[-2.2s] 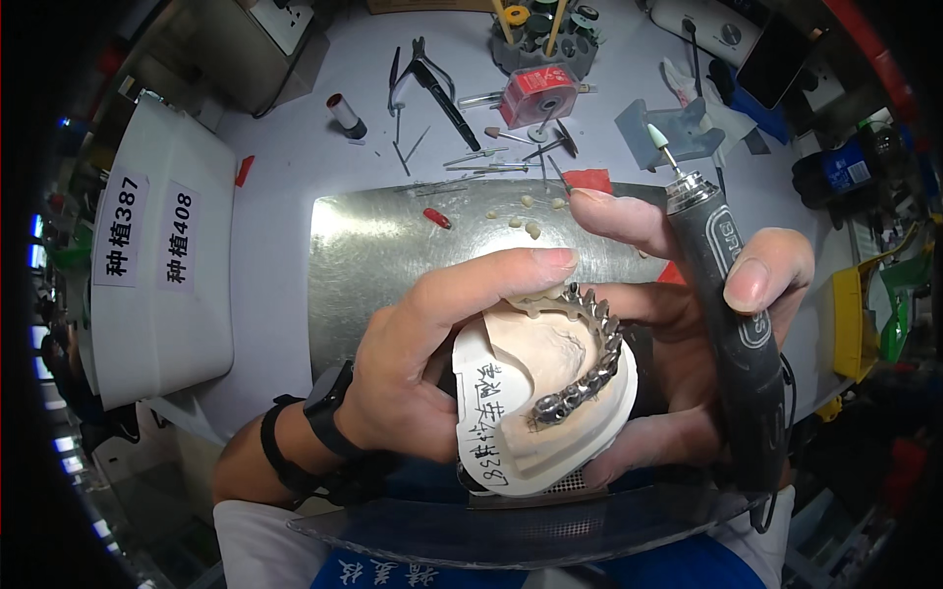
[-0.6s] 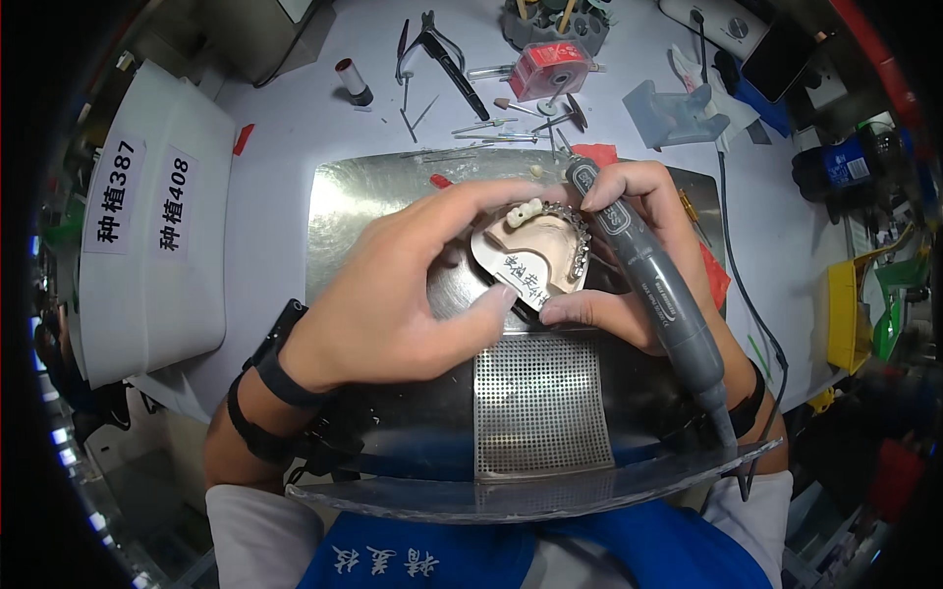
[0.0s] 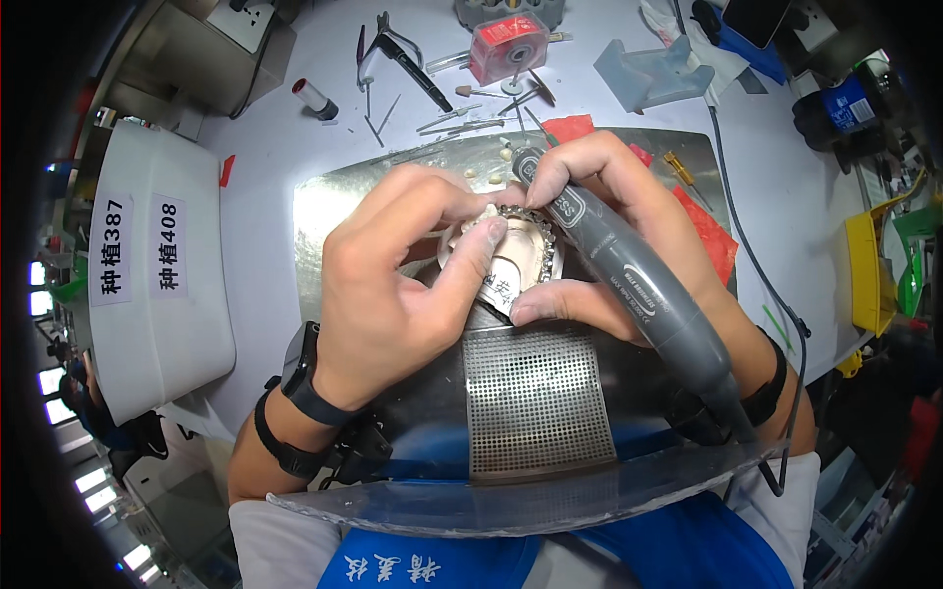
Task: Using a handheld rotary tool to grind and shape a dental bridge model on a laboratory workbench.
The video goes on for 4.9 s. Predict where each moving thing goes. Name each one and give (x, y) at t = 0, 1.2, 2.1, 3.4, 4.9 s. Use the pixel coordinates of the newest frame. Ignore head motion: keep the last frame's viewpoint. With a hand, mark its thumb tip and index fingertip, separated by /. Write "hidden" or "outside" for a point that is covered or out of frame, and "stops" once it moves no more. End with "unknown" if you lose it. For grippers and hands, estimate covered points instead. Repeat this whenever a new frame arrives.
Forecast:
gray handheld rotary tool: (637, 283) (765, 304) (746, 366) (699, 248) (725, 230)
plaster dental model with metal framework: (513, 262) (537, 285) stops
three-tooth ceramic bridge: (483, 218) (476, 245) (521, 265) hidden hidden
left hand: (490, 233)/(482, 212) (436, 257)/(478, 199) (496, 282)/(521, 244) (427, 198)/(430, 170) (462, 193)/(464, 176)
right hand: (520, 325)/(540, 196) (672, 294)/(637, 177) (585, 317)/(617, 292) (571, 220)/(581, 171) (608, 224)/(599, 160)

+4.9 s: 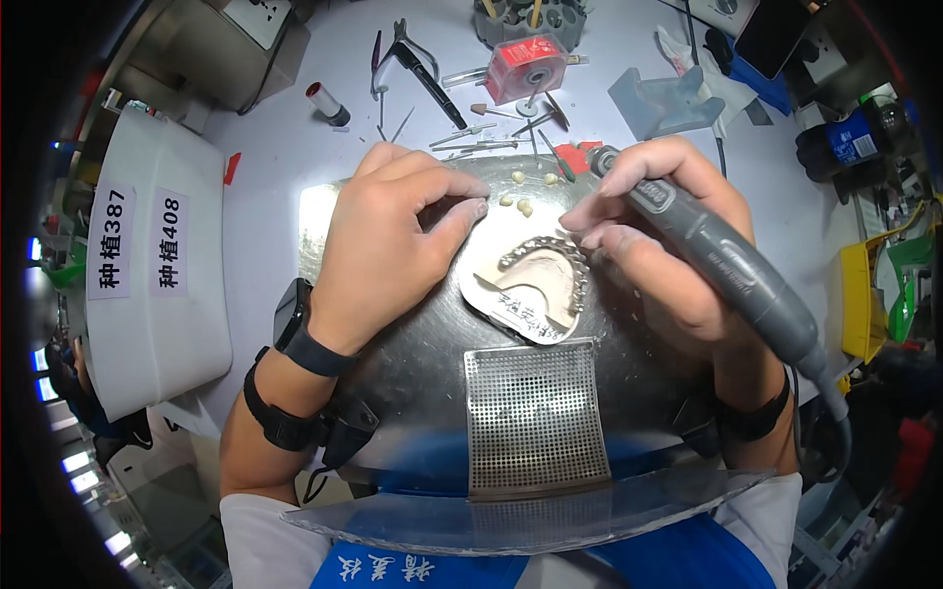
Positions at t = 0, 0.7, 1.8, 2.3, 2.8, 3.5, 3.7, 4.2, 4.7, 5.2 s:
gray handheld rotary tool: (725, 265) (683, 293) (678, 300) (681, 289) (678, 287) (684, 276) (659, 275) (702, 275) (715, 271) (634, 247)
single ceramic crown: (507, 200) (488, 213) hidden (498, 211) (508, 224) (516, 235) (515, 226) (566, 238) (523, 283) (540, 239)
left hand: (470, 211)/(472, 195) (473, 226)/(479, 202) (489, 256)/(509, 220) (475, 225)/(493, 189) (489, 235)/(508, 214) (512, 296)/(500, 197) (514, 290)/(493, 200) (525, 307)/(503, 237) (517, 303)/(514, 235) (481, 255)/(494, 236)
right hand: (614, 254)/(609, 191) (562, 294)/(569, 213) (559, 297)/(567, 218) (569, 275)/(571, 214) (573, 268)/(572, 210) (571, 238)/(576, 171) (545, 240)/(545, 175) (588, 257)/(601, 182) (611, 233)/(621, 174) (574, 192)/(560, 155)

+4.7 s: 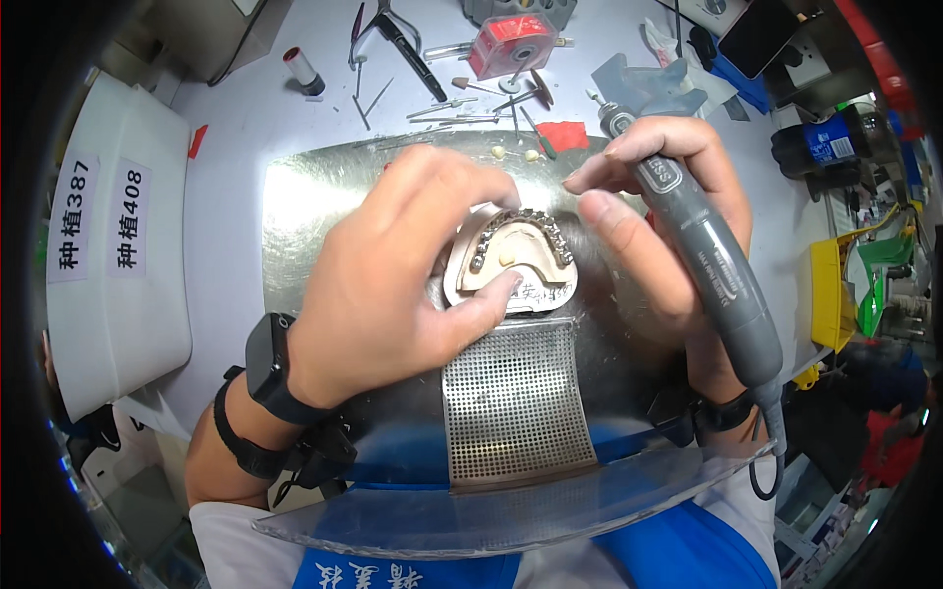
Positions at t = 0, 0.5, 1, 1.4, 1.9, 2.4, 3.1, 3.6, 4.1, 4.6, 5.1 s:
gray handheld rotary tool: (707, 250) (616, 228) (646, 220) (659, 227) (685, 243) (676, 273) (644, 292) (641, 286) (641, 288) (663, 272) (665, 257)
plaster dental model with metal framework: (514, 261) (519, 260) (519, 260) (519, 260) (519, 260) (512, 260) (503, 261) (505, 260) (499, 259) (499, 252) (496, 247)
single ceramic crown: (507, 259) (522, 215) (534, 180) (500, 151) stops
two-tooth ceramic bridge: (505, 183) (505, 183) (505, 183) (505, 183) (468, 174) (443, 204) (482, 216) (493, 212) (489, 208) (486, 187) (486, 179)
left hand: (497, 281)/(498, 209) (462, 229)/(479, 207) (505, 177)/(517, 160) (467, 184)/(479, 159) (444, 161)/(443, 174) (421, 207)/(454, 177) (463, 237)/(466, 206) (473, 282)/(469, 175) (477, 321)/(492, 194) (486, 319)/(474, 164) (480, 313)/(468, 166)
right hand: (601, 209)/(615, 149) (557, 171)/(545, 131) (579, 162)/(577, 125) (596, 167)/(597, 139) (592, 197)/(596, 157) (567, 245)/(577, 187) (531, 303)/(548, 212) (534, 298)/(544, 209) (536, 297)/(548, 214) (543, 284)/(561, 201) (542, 268)/(558, 190)

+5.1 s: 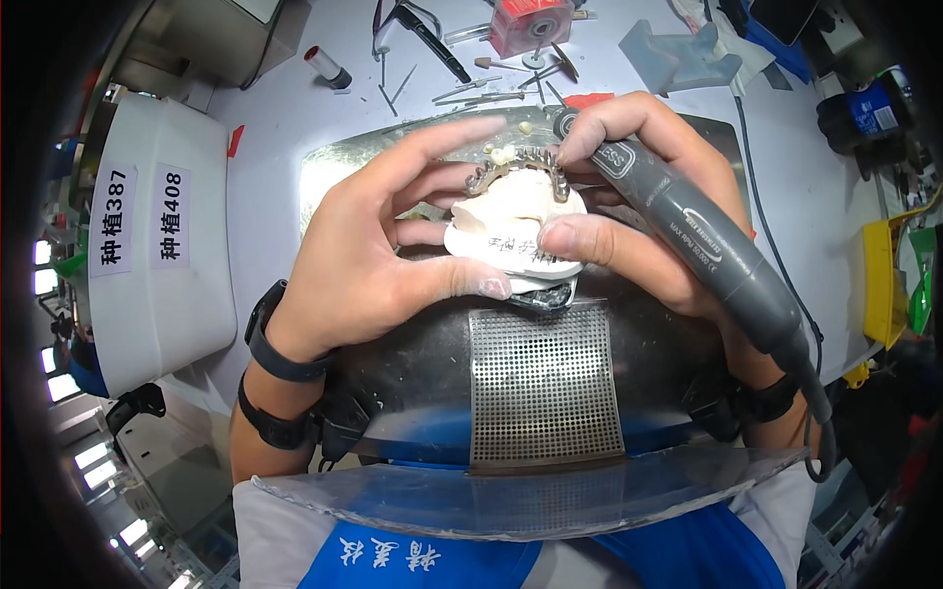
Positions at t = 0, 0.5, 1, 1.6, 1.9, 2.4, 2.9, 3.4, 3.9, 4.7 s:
gray handheld rotary tool: (695, 230) (655, 255) (653, 259) (669, 262) (661, 260) (660, 259) (803, 257) (726, 360) (733, 372) (733, 375)
plaster dental model with metal framework: (517, 222) (512, 229) (513, 228) (527, 234) (532, 231) (535, 232) (535, 215) stops
two-tooth ceramic bridge: (502, 155) (517, 172) (518, 169) (520, 172) (518, 167) (497, 159) (493, 234) (512, 242) (522, 248) (525, 254)
left hand: (504, 291)/(489, 143) (504, 276)/(501, 157) (504, 276)/(506, 160) (506, 191)/(506, 169) (508, 185)/(506, 169) (496, 181)/(502, 160) (460, 239)/(494, 200) (485, 260)/(522, 216) (493, 268)/(523, 219) (499, 271)/(532, 228)
right hand: (563, 243)/(576, 161) (547, 288)/(581, 183) (554, 286)/(583, 194) (550, 254)/(584, 157) (548, 258)/(566, 160) (548, 266)/(561, 159) (779, 232)/(664, 150) (650, 375)/(691, 287) (611, 348)/(643, 283) (591, 335)/(609, 303)

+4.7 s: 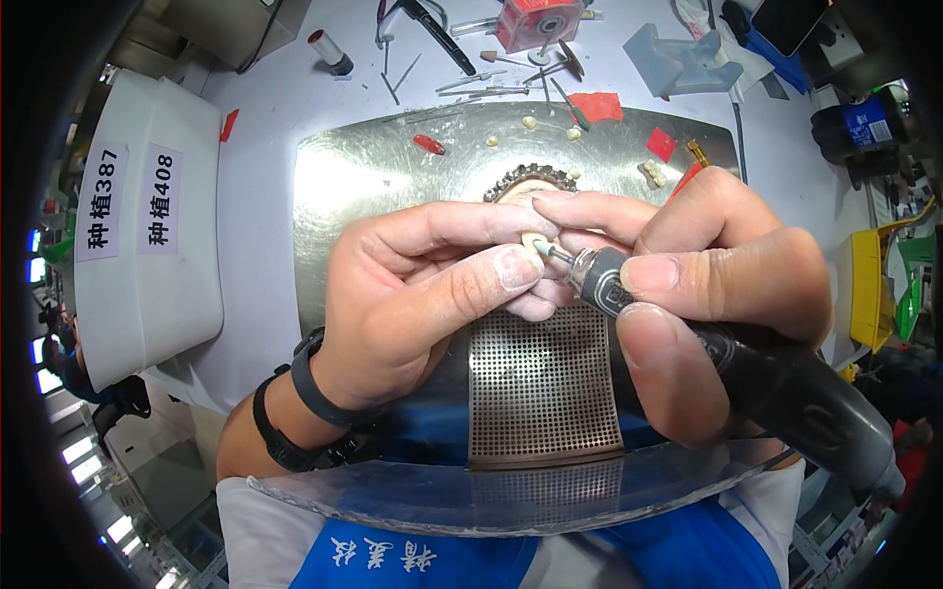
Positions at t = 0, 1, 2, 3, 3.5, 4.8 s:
gray handheld rotary tool: (744, 364) (750, 373) (752, 369) (755, 368) (768, 358) (787, 229)
two-tooth ceramic bridge: (535, 246) (537, 246) (533, 256) (528, 247) (536, 257) (518, 154)
left hand: (509, 262)/(541, 220) (513, 262)/(534, 217) (509, 276)/(527, 231) (503, 259)/(526, 219) (509, 269)/(532, 226) (499, 173)/(514, 137)
right hand: (609, 325)/(627, 294) (622, 308)/(651, 287) (620, 301)/(644, 306) (612, 300)/(634, 295) (619, 317)/(651, 292) (694, 175)/(669, 143)

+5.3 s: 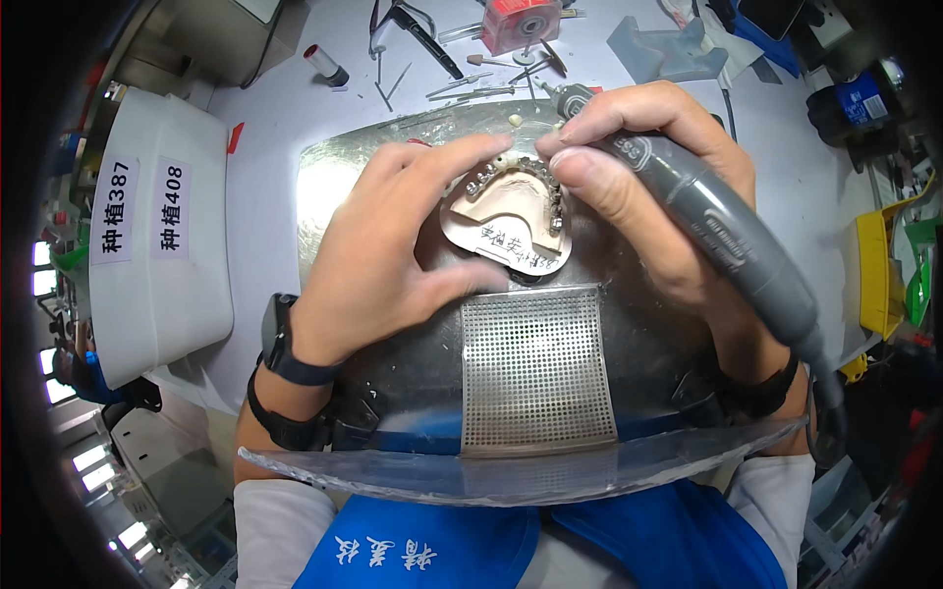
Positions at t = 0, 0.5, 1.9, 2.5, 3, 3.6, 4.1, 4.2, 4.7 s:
gray handheld rotary tool: (707, 221) (686, 211) (710, 211) (714, 212) (703, 206) (697, 210) (708, 214) (709, 215) (679, 213)
plaster dental model with metal framework: (508, 216) (512, 209) (524, 247) (528, 250) (523, 246) (517, 248) (521, 250) (522, 251) (511, 217)
left hand: (497, 281)/(500, 137) (512, 285)/(497, 134) (562, 346)/(491, 145) (565, 358)/(487, 152) (567, 362)/(488, 150) (557, 373)/(484, 149) (559, 365)/(484, 148) (561, 366)/(486, 148) (516, 275)/(508, 140)
right hand: (581, 174)/(577, 127) (580, 157)/(568, 112) (634, 154)/(612, 72) (629, 149)/(613, 75) (619, 168)/(600, 77) (611, 176)/(600, 72) (621, 176)/(615, 86) (621, 178)/(614, 85) (564, 171)/(571, 100)

